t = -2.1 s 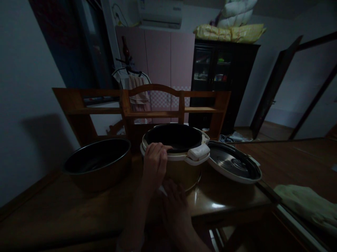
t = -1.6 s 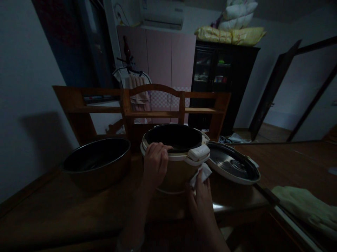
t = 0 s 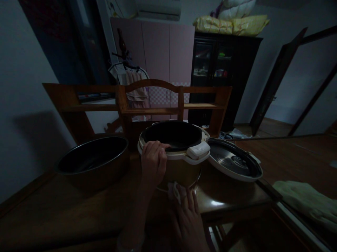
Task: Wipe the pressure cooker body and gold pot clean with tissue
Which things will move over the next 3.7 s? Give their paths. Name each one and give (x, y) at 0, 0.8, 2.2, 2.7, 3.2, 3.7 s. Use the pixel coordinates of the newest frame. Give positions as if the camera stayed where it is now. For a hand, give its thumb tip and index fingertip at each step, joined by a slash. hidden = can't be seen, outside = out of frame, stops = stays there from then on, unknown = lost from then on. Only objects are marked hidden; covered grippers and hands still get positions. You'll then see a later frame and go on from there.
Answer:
white tissue: (175, 192) (203, 172) (204, 163) (199, 180) (187, 198) (187, 201)
left hand: (163, 150)/(172, 147) (164, 148)/(169, 150) (180, 141)/(181, 146) (184, 149)/(182, 140) (109, 167)/(101, 162) (113, 168)/(105, 167)
right hand: (177, 210)/(172, 192) (187, 188)/(199, 170) (199, 175)/(201, 159) (197, 195)/(194, 181) (192, 206)/(186, 199) (191, 207)/(185, 201)

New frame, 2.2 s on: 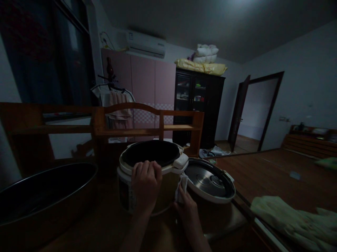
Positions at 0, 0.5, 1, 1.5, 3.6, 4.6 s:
white tissue: (182, 188) (176, 209) (162, 236) (162, 241) (144, 238) (82, 198)
gold inner pot: (45, 203) (45, 203) (45, 203) (41, 209) outside outside
left hand: (155, 166)/(156, 171) (157, 175)/(156, 164) (63, 208)/(52, 201) (69, 208)/(56, 208) outside outside
right hand: (178, 202)/(179, 183) (173, 230)/(170, 212) (167, 246)/(161, 238) (165, 249)/(160, 241) outside/(145, 225) (78, 220)/(80, 190)

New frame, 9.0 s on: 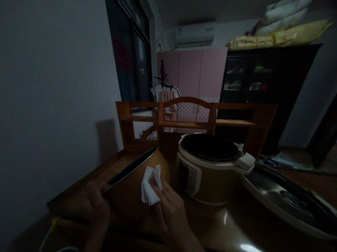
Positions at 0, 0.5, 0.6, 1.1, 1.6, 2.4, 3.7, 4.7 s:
white tissue: (151, 185) (141, 202) (145, 203) (164, 162) (165, 164) (139, 180) (137, 199) (164, 169)
gold inner pot: (136, 184) (142, 186) (142, 187) (137, 191) (138, 191) (136, 188) (133, 177) (130, 177)
left hand: (93, 183)/(108, 187) (124, 166)/(123, 181) (124, 165)/(120, 183) (119, 168)/(116, 187) (118, 169)/(118, 182) (114, 161)/(115, 178) (113, 149)/(112, 165) (111, 150)/(109, 168)
right hand: (158, 203)/(151, 181) (148, 225)/(139, 200) (155, 223)/(148, 200) (166, 172)/(158, 165) (161, 173)/(165, 156) (140, 200)/(138, 172) (141, 217)/(133, 195) (164, 175)/(164, 162)

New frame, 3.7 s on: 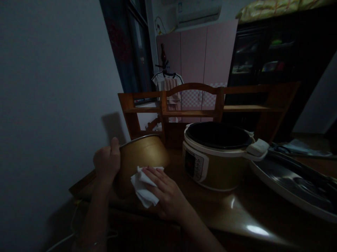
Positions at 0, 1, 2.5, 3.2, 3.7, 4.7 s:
white tissue: (146, 185) (170, 157) (152, 163) (177, 162) (155, 161) (132, 180)
gold inner pot: (141, 165) (138, 166) (139, 172) (140, 174) (131, 179) (127, 179)
left hand: (118, 140)/(120, 155) (117, 141)/(117, 157) (118, 144)/(119, 161) (114, 148)/(118, 160) (107, 152)/(108, 167) (96, 156)/(101, 161)
right hand: (151, 201)/(141, 182) (170, 164)/(170, 151) (151, 177)/(146, 158) (176, 175)/(175, 158) (155, 171)/(152, 155) (133, 199)/(123, 183)

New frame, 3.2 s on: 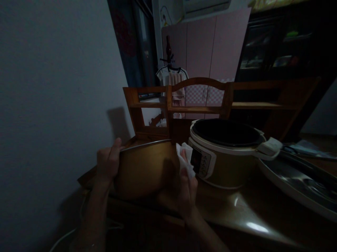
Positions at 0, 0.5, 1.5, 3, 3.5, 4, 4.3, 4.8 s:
white tissue: (185, 158) (162, 157) (139, 174) (189, 160) (167, 157) (158, 162) (143, 170) (156, 172)
gold inner pot: (146, 169) (137, 173) (133, 173) (151, 168) (151, 166) (153, 169) (150, 168) (152, 166)
left hand: (121, 142)/(124, 154) (113, 146)/(115, 160) (103, 149)/(108, 154) (112, 178)/(126, 184) (113, 169)/(124, 179) (135, 149)/(135, 165) (123, 146)/(128, 159) (134, 140)/(134, 155)
right hand: (183, 172)/(183, 154) (163, 167)/(159, 151) (141, 193)/(130, 177) (188, 172)/(188, 155) (167, 170)/(164, 150) (157, 180)/(153, 155) (144, 191)/(138, 166) (161, 191)/(151, 171)

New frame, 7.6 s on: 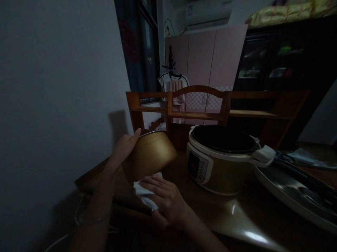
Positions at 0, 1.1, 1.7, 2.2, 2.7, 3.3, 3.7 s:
white tissue: (147, 191) (168, 158) (170, 161) (173, 165) (170, 157) (173, 159) (172, 161)
gold inner pot: (150, 157) (152, 164) (152, 164) stops
right hand: (153, 211)/(140, 195) (170, 169)/(164, 153) (172, 175)/(165, 158) (177, 178)/(172, 162) (173, 170)/(168, 154) (174, 172)/(170, 155) (174, 174)/(169, 156)

